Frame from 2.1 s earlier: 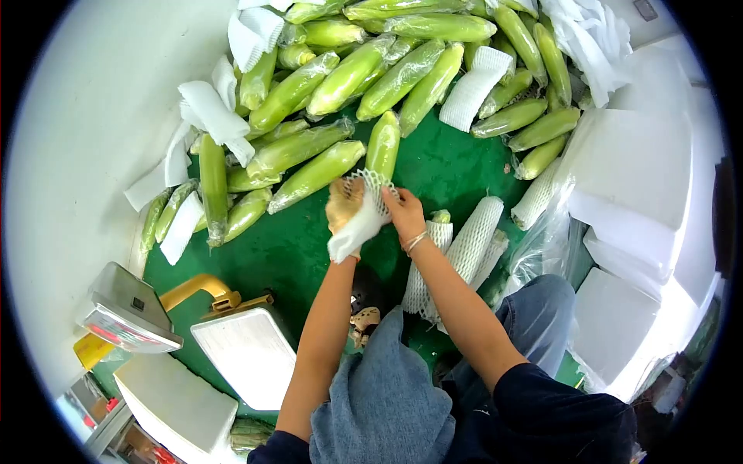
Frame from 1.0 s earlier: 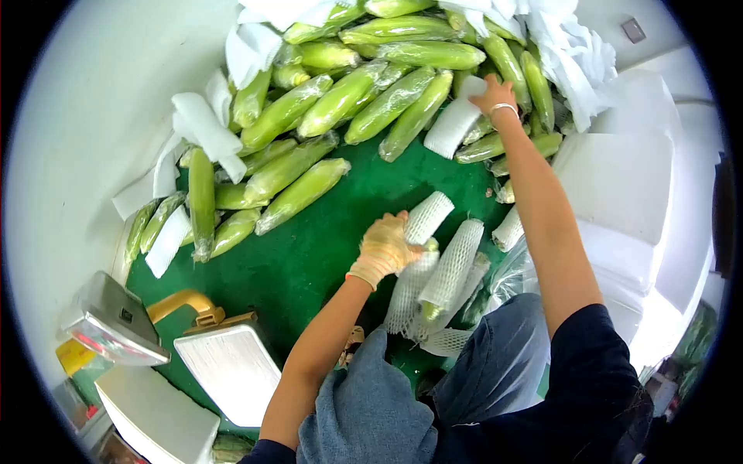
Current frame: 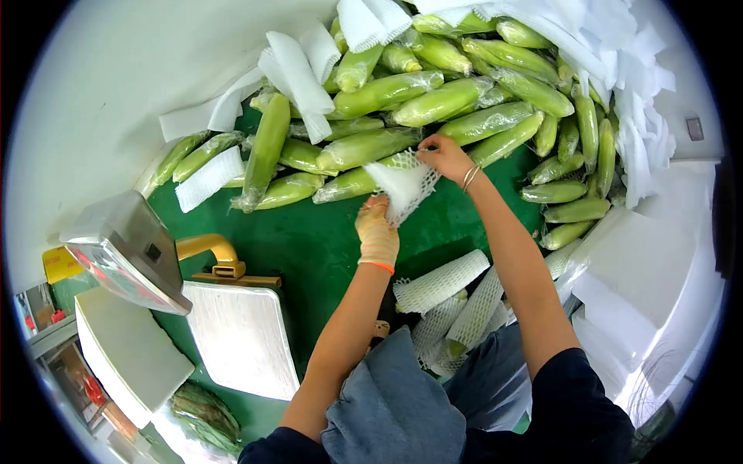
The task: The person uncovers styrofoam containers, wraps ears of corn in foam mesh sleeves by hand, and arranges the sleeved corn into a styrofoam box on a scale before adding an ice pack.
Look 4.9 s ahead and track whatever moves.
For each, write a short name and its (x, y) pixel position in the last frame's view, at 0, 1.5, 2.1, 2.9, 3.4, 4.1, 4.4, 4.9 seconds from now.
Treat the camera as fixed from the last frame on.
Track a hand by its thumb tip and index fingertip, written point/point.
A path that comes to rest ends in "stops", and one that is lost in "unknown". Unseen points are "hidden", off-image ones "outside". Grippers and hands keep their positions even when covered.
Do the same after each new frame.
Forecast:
ear of corn: (351, 183) (413, 248) (406, 213) (447, 262) (413, 267) stops
ear of corn: (366, 147) (366, 147) (366, 147) (366, 147) (366, 147) (366, 147) (366, 147) (392, 158)
white foam mesh sleeve: (402, 186) (409, 234) (408, 212) (446, 263) (405, 270) stops
white foam mesh sleeve: (298, 73) (298, 73) (298, 73) (281, 68) (446, 193) (351, 235) (403, 181) (395, 208)
left hand: (384, 194)/(379, 190) (359, 214)/(365, 211) (359, 190)/(361, 202) (440, 284)/(440, 246) (366, 206)/(361, 196) (342, 224)/(348, 205) (342, 155)/(342, 154) (371, 179)/(363, 174)
right hand: (419, 151)/(421, 153) (409, 214)/(403, 205) (412, 196)/(407, 183) (300, 107)/(291, 74) (460, 210)/(473, 211) (369, 191)/(377, 166) (363, 153)/(368, 152) (371, 191)/(377, 186)

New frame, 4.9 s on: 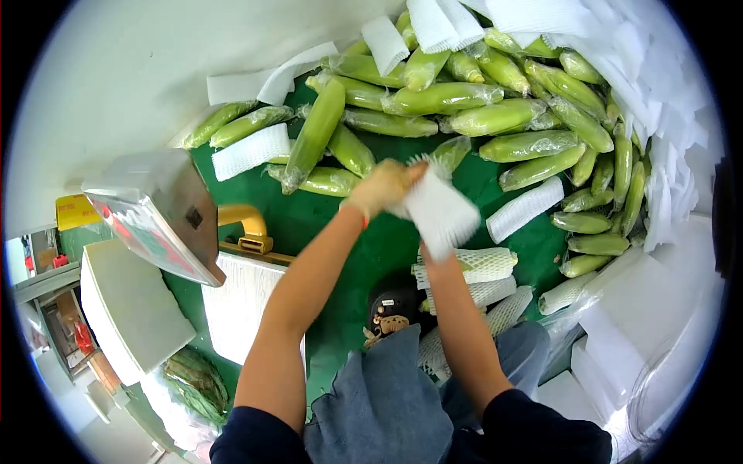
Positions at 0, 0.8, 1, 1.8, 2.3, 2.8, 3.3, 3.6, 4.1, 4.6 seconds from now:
ear of corn: (441, 162) (424, 212) (434, 225) (424, 237) stops
ear of corn: (351, 151) (351, 151) (351, 151) (351, 151) (349, 165) (371, 176) (439, 303) (424, 320) (408, 350) (408, 350)
ear of corn: (315, 132) (315, 132) (315, 132) (315, 132) (315, 132) (315, 132) (315, 132) (325, 141) (345, 153) (345, 153)
white foam mesh sleeve: (439, 211) (428, 201) (437, 220) (425, 236) stops
white foam mesh sleeve: (525, 209) (525, 209) (525, 209) (338, 114) (363, 240) (374, 178) (443, 304) (426, 321) (408, 350) (408, 350)
white foam mesh sleeve: (251, 151) (251, 151) (251, 151) (251, 151) (251, 151) (251, 151) (239, 151) (277, 149) (368, 217) (366, 284)
left hand: (420, 179)/(410, 172) (417, 206)/(413, 195) (430, 249)/(418, 209) (344, 135)/(341, 130) (366, 182)/(391, 176) (385, 194)/(383, 196) (263, 150)/(224, 152) (303, 133)/(285, 132) (391, 215)/(387, 196) (345, 238)/(349, 230)
right hand: (419, 191)/(425, 187) (431, 231)/(427, 237) (488, 231)/(481, 211) (384, 125)/(374, 125) (392, 196)/(407, 201) (404, 168)/(416, 155) (479, 335)/(480, 290) (440, 312)/(439, 280) (383, 217)/(372, 173) (356, 233)/(355, 225)

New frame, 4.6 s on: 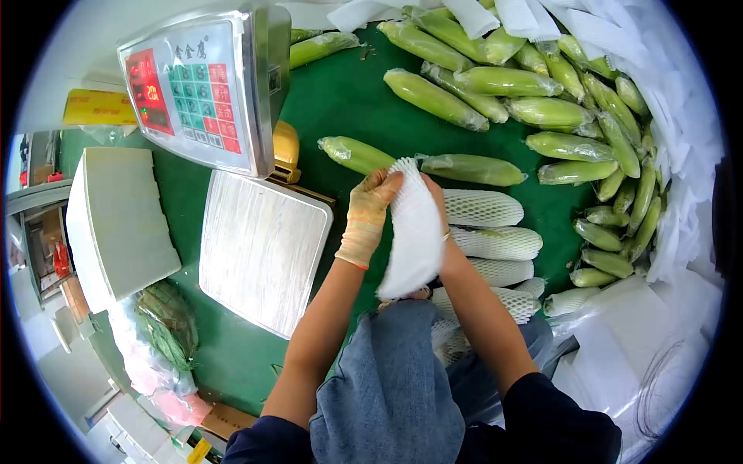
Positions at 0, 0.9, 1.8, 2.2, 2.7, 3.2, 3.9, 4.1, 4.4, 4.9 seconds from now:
ear of corn: (358, 155) (384, 136) (375, 160) (404, 198) (542, 211) stops
ear of corn: (470, 169) (470, 169) (470, 169) (470, 169) (470, 169) (470, 169) (484, 169) (463, 176) (436, 151) (497, 163)
white foam mesh sleeve: (412, 230) (427, 174) (362, 178) (405, 197) (543, 210) stops
white foam mesh sleeve: (471, 16) (471, 16) (471, 16) (471, 16) (511, 61) (433, 235) (412, 186) (423, 170) (436, 149) (501, 161)
white foam mesh sleeve: (517, 17) (517, 17) (517, 17) (517, 17) (517, 17) (517, 17) (517, 17) (517, 17) (517, 17) outside
left hand: (398, 177)/(400, 173) (387, 145)/(401, 143) (377, 136)/(392, 134) (385, 155)/(394, 153) (488, 222)/(485, 224) (465, 174)/(462, 176) (438, 194)/(440, 185) (447, 195)/(448, 162) (415, 148)/(416, 151) (477, 193)/(478, 149)
right hand: (402, 180)/(401, 172) (408, 127)/(410, 134) (399, 116)/(398, 127) (437, 115)/(447, 92) (541, 62)/(544, 43) (465, 184)/(468, 184) (473, 198)/(481, 192) (483, 149)/(474, 170) (454, 151)/(446, 165) (526, 29)/outside

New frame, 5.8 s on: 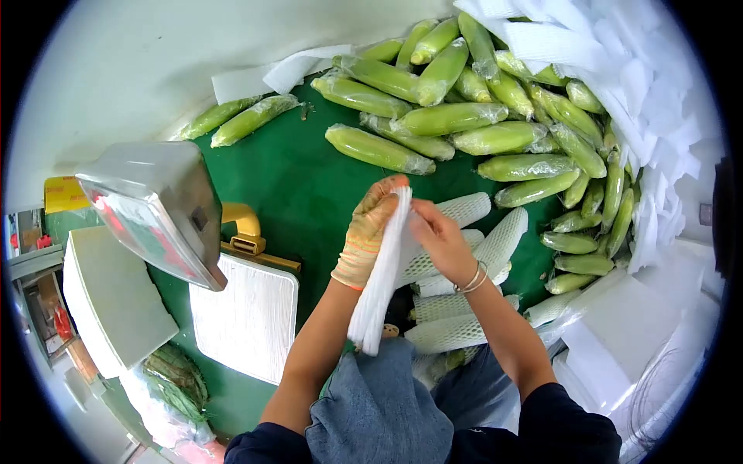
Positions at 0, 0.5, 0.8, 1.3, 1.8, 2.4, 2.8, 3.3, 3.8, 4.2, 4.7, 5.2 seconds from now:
ear of corn: (378, 150) (378, 150) (378, 150) (378, 150) (366, 154) (347, 174) (458, 238) (471, 275) stops
ear of corn: (253, 119) (253, 119) (253, 119) (253, 119) (253, 119) (253, 119) (253, 119) (258, 115) (347, 193) (323, 182) (323, 182) (308, 209)
ear of corn: (216, 117) (216, 117) (216, 117) (216, 117) (216, 117) (216, 117) (216, 117) (237, 106) (317, 126) (318, 144) stops
white foam mesh sleeve: (381, 273) (419, 129) (550, 146) (391, 189) (338, 233) (345, 175) (460, 240) (473, 275) stops
white foam mesh sleeve: (369, 290) (389, 63) (393, 16) (422, 38) stops
white foam mesh sleeve: (300, 66) (300, 66) (300, 66) (300, 66) (300, 66) (300, 66) (300, 66) (300, 66) (319, 97) (416, 71) (343, 209) (318, 271)
left hand: (398, 194)/(404, 182) (349, 148)/(356, 144) (358, 56)/(367, 50) (372, 155)/(372, 155) (374, 174)/(389, 165) (348, 164)/(342, 156) (350, 143)/(343, 135) (222, 89)/(210, 99) (360, 149)/(352, 141) (325, 166)/(324, 155) (323, 217)/(326, 214) (333, 234)/(341, 220)
right hand: (412, 221)/(407, 214) (474, 135)/(465, 131) (523, 164)/(519, 146) (407, 151)/(413, 143) (386, 171)/(406, 184) (374, 136)/(380, 153) (479, 292)/(495, 247) (524, 295)/(525, 281) (318, 104)/(292, 89) (385, 73)/(390, 28) (378, 186)/(372, 190) (333, 225)/(351, 230)

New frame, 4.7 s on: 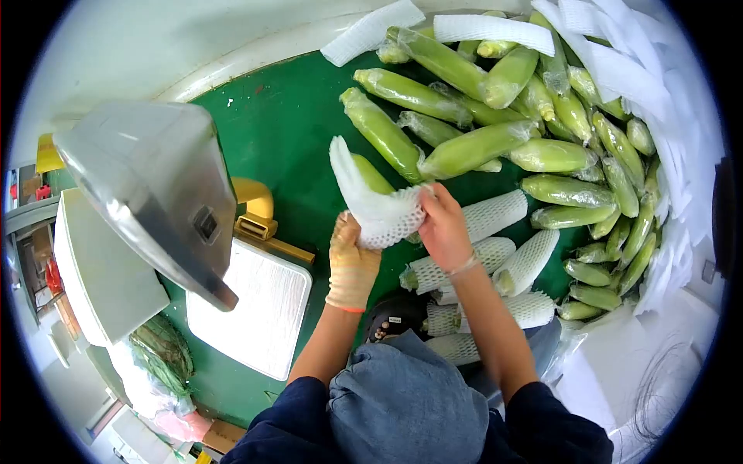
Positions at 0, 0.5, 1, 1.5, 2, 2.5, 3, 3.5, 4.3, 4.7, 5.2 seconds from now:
ear of corn: (374, 180) (350, 212) (363, 213) (338, 196) (359, 214) (381, 230) (391, 207) (423, 265) (498, 208) (504, 197) (504, 197)
white foam mesh sleeve: (495, 30) (495, 30) (495, 30) (495, 30) (495, 30) (495, 30) (495, 30) (495, 30) (515, 29) (379, 210) (315, 214)
white foam mesh sleeve: (374, 203) (336, 274) (314, 272) (317, 220) (352, 214) (383, 237) (391, 205) (424, 264) (502, 209) (507, 197) (507, 197)
left hand: (356, 215)/(360, 210) (368, 239)/(376, 221) (356, 277)/(351, 255) (329, 193)/(329, 194) (364, 213)/(356, 201) (357, 189)/(358, 200) (361, 195)/(364, 208) (406, 254)/(413, 237) (466, 255)/(463, 235) (379, 170)/(388, 146) (351, 158)/(348, 151)
right hand: (426, 189)/(418, 191) (376, 234)/(393, 240) (376, 208)/(383, 225) (357, 164)/(365, 186) (396, 200)/(400, 209) (388, 194)/(389, 197) (409, 210)/(398, 213) (423, 229)/(431, 240) (469, 30)/(446, 13) (383, 166)/(383, 151) (383, 160)/(377, 153)

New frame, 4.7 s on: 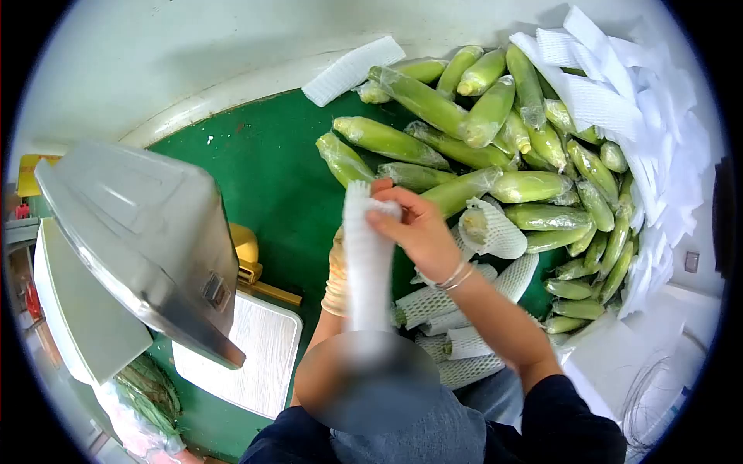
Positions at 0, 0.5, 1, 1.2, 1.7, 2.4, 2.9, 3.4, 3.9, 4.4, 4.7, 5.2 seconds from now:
ear of corn: (344, 160) (344, 160) (344, 160) (344, 160) (344, 160) (358, 189) (330, 173) (338, 199) (378, 229) (358, 231) stops
ear of corn: (460, 191) (460, 191) (460, 191) (460, 191) (460, 191) (460, 191) (460, 191) (460, 191) (460, 191) (460, 191) (460, 191) (459, 214)
white foam mesh sleeve: (369, 255) (304, 260) (289, 237) (299, 243) (384, 272) (404, 270) (291, 190) (338, 198) (381, 239) (358, 239) stops
white foam mesh sleeve: (352, 70) (352, 70) (352, 70) (352, 70) (352, 70) (352, 70) (352, 70) (352, 70) (359, 60) (373, 266) (431, 287) (410, 295)
left hand: (368, 216)/(374, 191) (339, 204)/(336, 197) (383, 285)/(389, 272) (358, 269)/(363, 271) (349, 219)/(354, 210) (386, 242)/(384, 234) (295, 184)/(298, 167) (305, 187)/(309, 186) (407, 252)/(352, 225) (427, 234)/(426, 213) (416, 217)/(417, 219) (448, 277)/(446, 262)
right hand: (374, 214)/(373, 199) (374, 209)/(365, 199) (268, 202)/(272, 158) (286, 214)/(279, 190) (363, 225)/(364, 208) (389, 236)/(407, 243) (324, 135)/(330, 150) (360, 186)/(364, 196) (312, 96)/(302, 88) (420, 231)/(415, 224) (462, 224)/(453, 222) (447, 270)/(450, 272)

